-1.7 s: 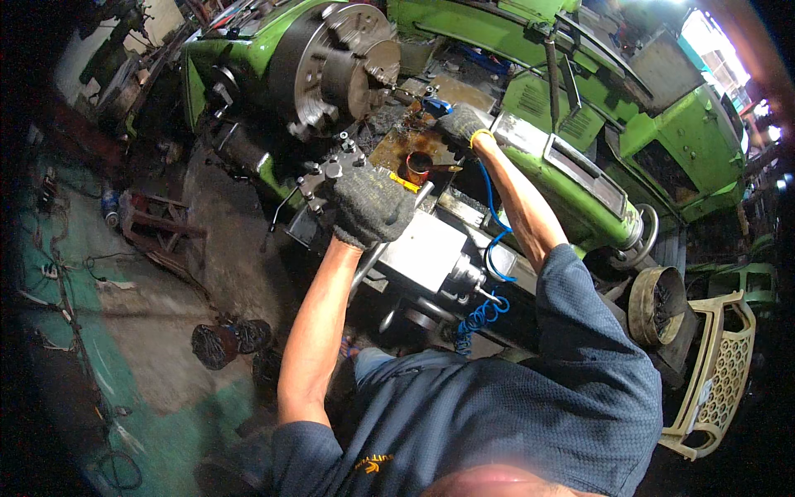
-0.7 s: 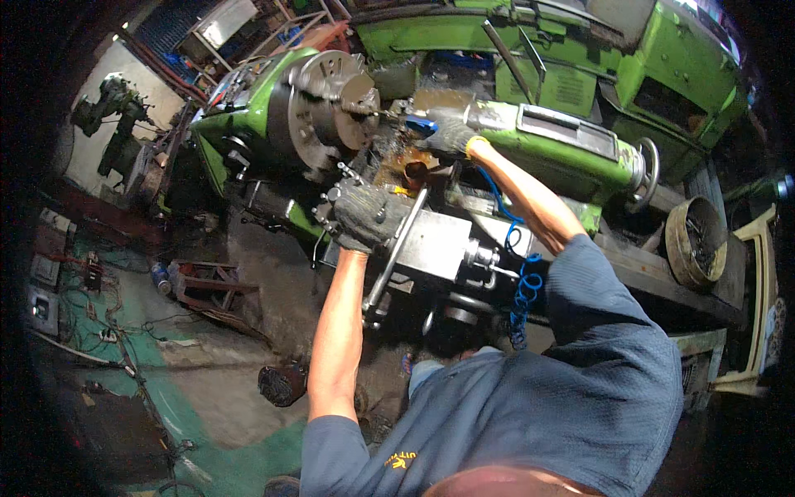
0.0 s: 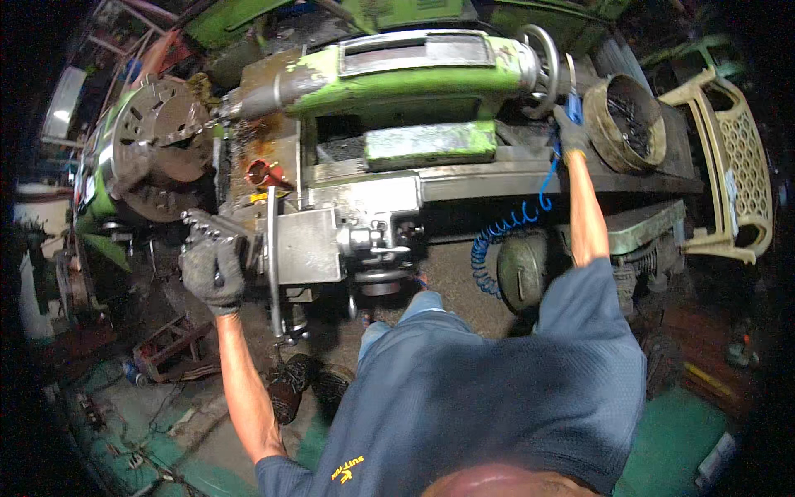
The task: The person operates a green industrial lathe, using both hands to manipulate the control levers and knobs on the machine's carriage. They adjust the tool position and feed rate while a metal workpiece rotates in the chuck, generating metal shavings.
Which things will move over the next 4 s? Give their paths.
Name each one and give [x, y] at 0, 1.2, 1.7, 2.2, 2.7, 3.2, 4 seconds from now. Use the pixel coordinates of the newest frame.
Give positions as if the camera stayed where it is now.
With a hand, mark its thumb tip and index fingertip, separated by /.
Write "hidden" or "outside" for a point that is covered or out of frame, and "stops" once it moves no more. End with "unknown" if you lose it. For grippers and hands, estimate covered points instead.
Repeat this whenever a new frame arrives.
blue air blow gun: [574, 107] [538, 130] stops
red-handled oil brush: [276, 179] [276, 179] [276, 179] [274, 165] [272, 162] [255, 159] [220, 124]
bent metal control lever with black knob: hidden [223, 267] [230, 260] [205, 257] stops
left hand: [227, 242]/[222, 243] [240, 283]/[236, 284] [244, 277]/[244, 278] [234, 294]/[235, 294] [294, 336]/[296, 335] [283, 329]/[284, 327] [290, 336]/[290, 337]
right hand: [556, 112]/[570, 117] [529, 239]/[545, 216] [359, 171]/[372, 154] [287, 154]/[294, 147] [286, 150]/[298, 143] [268, 151]/[277, 137] [231, 119]/[237, 107]

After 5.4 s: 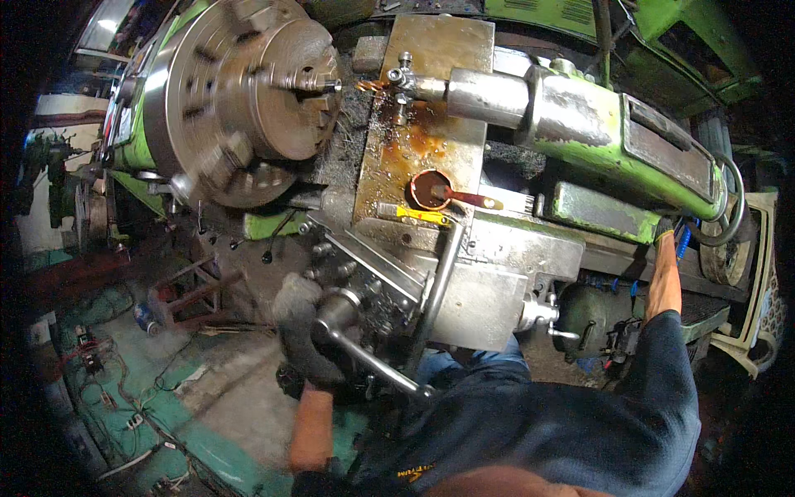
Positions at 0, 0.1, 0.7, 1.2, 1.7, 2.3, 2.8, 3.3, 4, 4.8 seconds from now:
green lathe tailstock: [627, 155] [637, 156] [651, 160] [648, 155] [621, 148] [632, 158] stops
left hand: [326, 316]/[305, 295] [333, 318]/[312, 297] [344, 331]/[325, 308] [356, 334]/[336, 310] [356, 322]/[331, 296] [351, 298]/[318, 275] [352, 293]/[313, 262] [328, 291]/[301, 263] [274, 268]/[269, 249] [274, 265]/[268, 259]
right hand: [665, 221]/[665, 216] [666, 224]/[667, 219] [669, 243]/[669, 243] [666, 236]/[665, 239] [657, 212]/[654, 217] [618, 279]/[619, 274] [513, 407]/[514, 406] [571, 353]/[574, 348] [655, 231]/[660, 225] [653, 229]/[659, 220]

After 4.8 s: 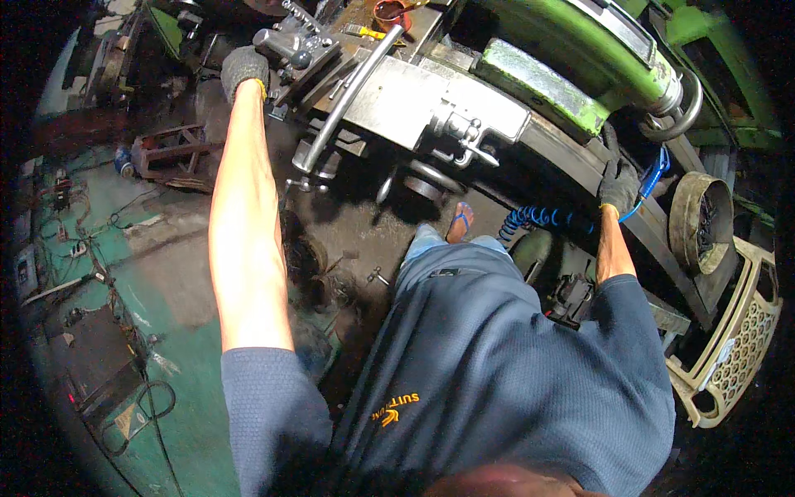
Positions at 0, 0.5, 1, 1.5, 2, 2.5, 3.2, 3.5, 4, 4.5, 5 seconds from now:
left hand: [255, 54]/[252, 55] [253, 56]/[251, 57] [256, 52]/[255, 56] [263, 50]/[263, 55] [262, 50]/[262, 52] [259, 52]/[259, 53] [262, 51]/[258, 56] [260, 52]/[261, 53] [263, 50]/[265, 54] [270, 45]/[267, 53] [269, 44]/[269, 53]

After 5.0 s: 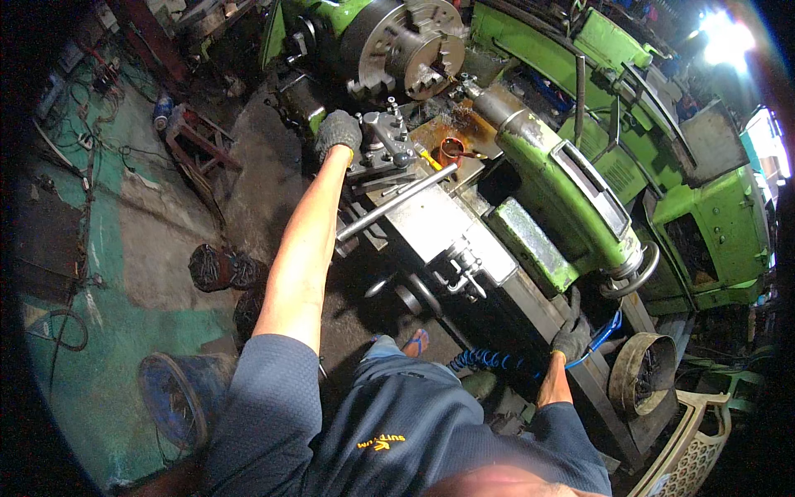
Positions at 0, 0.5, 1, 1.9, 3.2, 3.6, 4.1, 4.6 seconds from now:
left hand: [354, 119]/[347, 126] [351, 122]/[345, 126] [345, 123]/[341, 126] [344, 121]/[341, 125] [270, 250]/[270, 246] [243, 322]/[244, 323] [275, 213]/[278, 216] [314, 147]/[320, 159]
right hand: [574, 318]/[582, 316] [577, 314]/[581, 315] [575, 315]/[578, 322] [577, 317]/[582, 318] [439, 208]/[453, 203] [441, 211]/[455, 206] [449, 217]/[465, 212] [451, 225]/[468, 220]

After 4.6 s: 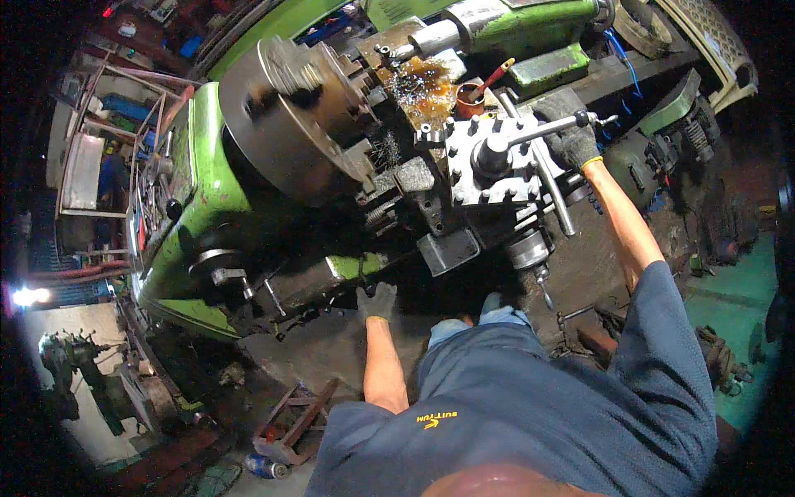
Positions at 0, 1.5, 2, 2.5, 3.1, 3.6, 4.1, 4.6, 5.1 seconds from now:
bent metal control lever with black knob: [361, 273] [360, 259] stops
left hand: [358, 284]/[374, 279] [353, 266]/[359, 270] stops

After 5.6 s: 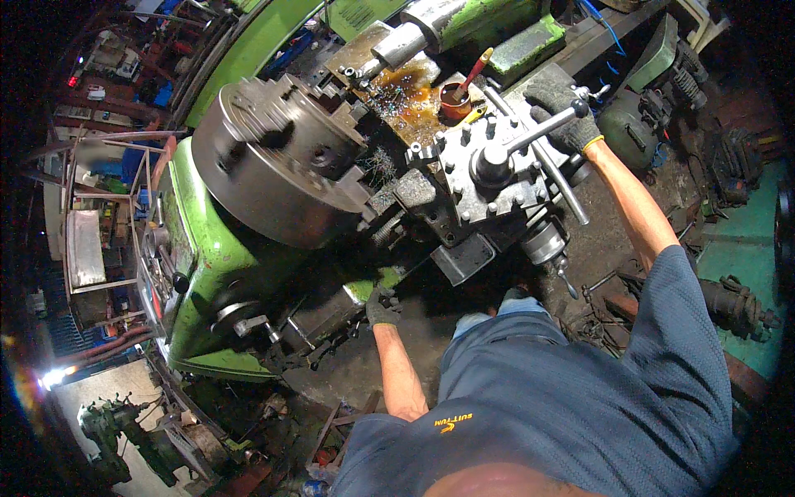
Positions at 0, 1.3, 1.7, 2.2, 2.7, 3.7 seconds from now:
bent metal control lever with black knob: [375, 280] [376, 279] [375, 280] [375, 280] [376, 278] [400, 299]
left hand: [374, 285]/[381, 291] [376, 286]/[381, 291] [375, 286]/[381, 292] [377, 287]/[380, 292] [383, 288]/[385, 294] [415, 315]/[406, 314]

